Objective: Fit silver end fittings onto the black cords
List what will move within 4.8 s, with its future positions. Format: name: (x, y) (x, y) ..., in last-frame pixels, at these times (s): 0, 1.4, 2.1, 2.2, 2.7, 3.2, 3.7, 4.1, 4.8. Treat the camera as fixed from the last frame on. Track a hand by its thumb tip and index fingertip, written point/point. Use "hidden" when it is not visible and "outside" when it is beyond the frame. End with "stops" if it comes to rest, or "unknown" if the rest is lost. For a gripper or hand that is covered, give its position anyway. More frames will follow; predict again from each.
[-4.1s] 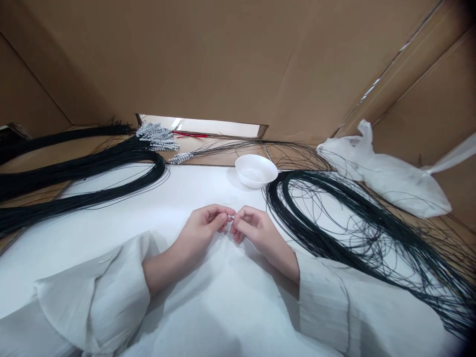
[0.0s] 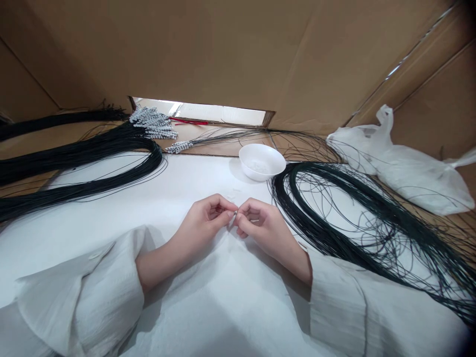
thin black cord: (237, 215) (235, 216) (235, 215) (235, 215) (233, 214) (233, 213) (242, 199) (240, 201) (235, 210)
left hand: (236, 213)/(239, 214) (232, 213)/(238, 212) (230, 212)/(234, 212) (231, 213)/(235, 214) (228, 211)/(237, 204) (228, 209)/(229, 203) (222, 198)/(226, 193) (227, 196)/(232, 200) (232, 205)/(236, 206)
right hand: (237, 219)/(238, 223) (234, 216)/(234, 221) (232, 218)/(235, 221) (233, 219)/(235, 223) (232, 216)/(233, 217) (237, 220)/(233, 216) (241, 201)/(241, 203) (239, 204)/(238, 204) (234, 213)/(235, 218)

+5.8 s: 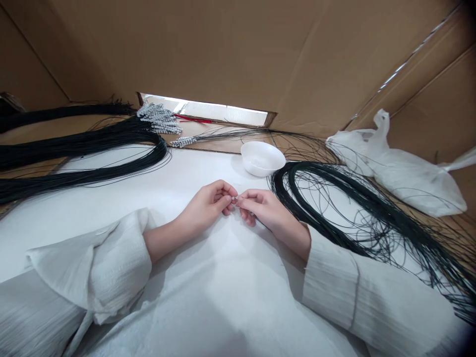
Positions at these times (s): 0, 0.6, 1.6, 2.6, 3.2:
left hand: (236, 197)/(238, 197) (237, 198)/(238, 198) (235, 199)/(237, 199) (229, 200)/(238, 201) (231, 199)/(241, 188)

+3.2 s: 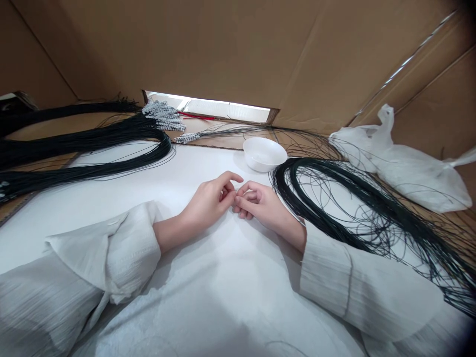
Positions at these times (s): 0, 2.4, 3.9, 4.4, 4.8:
thin black cord: (237, 195) (278, 223) (247, 186) (242, 193) (241, 193)
left hand: (234, 194)/(244, 184) (229, 186)/(230, 185) (235, 190)/(238, 192) (234, 187)/(236, 188) (237, 187)/(237, 187)
right hand: (235, 199)/(239, 200) (336, 304)/(325, 305) (246, 189)/(246, 191) (243, 197)/(242, 199) (242, 198)/(241, 198)

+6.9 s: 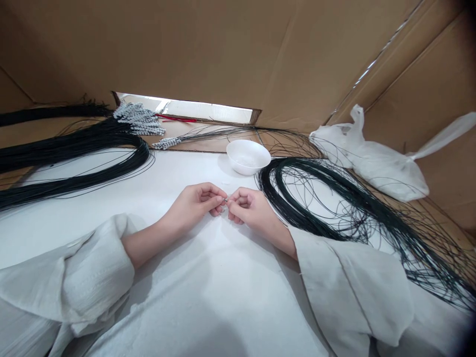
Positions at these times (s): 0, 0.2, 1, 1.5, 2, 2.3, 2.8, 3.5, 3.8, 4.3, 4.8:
thin black cord: (228, 201) (227, 202) (227, 201) (226, 198) (226, 201) (225, 202) (225, 200) (222, 204) (224, 205) (224, 203) (228, 191)
left hand: (226, 198)/(226, 199) (226, 198)/(226, 199) (225, 200)/(228, 201) (224, 199)/(226, 196) (223, 201)/(227, 203) (221, 201)/(226, 201) (217, 202)/(229, 192) (221, 204)/(225, 195) (219, 205)/(226, 197) (216, 201)/(225, 198) (203, 189)/(212, 187)
right hand: (228, 207)/(229, 207) (228, 207)/(229, 207) (228, 206)/(228, 209) (227, 204)/(227, 207) (225, 205)/(227, 209) (224, 202)/(225, 207) (223, 203)/(224, 203) (222, 206)/(219, 206) (227, 208)/(226, 207) (231, 211)/(221, 206) (233, 202)/(230, 200)

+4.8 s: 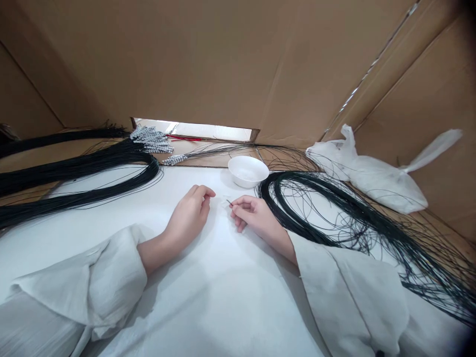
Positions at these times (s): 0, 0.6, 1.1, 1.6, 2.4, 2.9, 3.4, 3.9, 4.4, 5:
thin black cord: (230, 203) (232, 202) (231, 204) (225, 215) stops
left hand: (207, 201)/(215, 199) (221, 202)/(221, 203) (218, 201)/(220, 206) (220, 210)/(222, 212) (225, 213)/(228, 213) stops
right hand: (234, 213)/(231, 211) (231, 207)/(232, 205) (232, 211)/(229, 207) (228, 221)/(226, 218) (226, 221)/(228, 224) stops

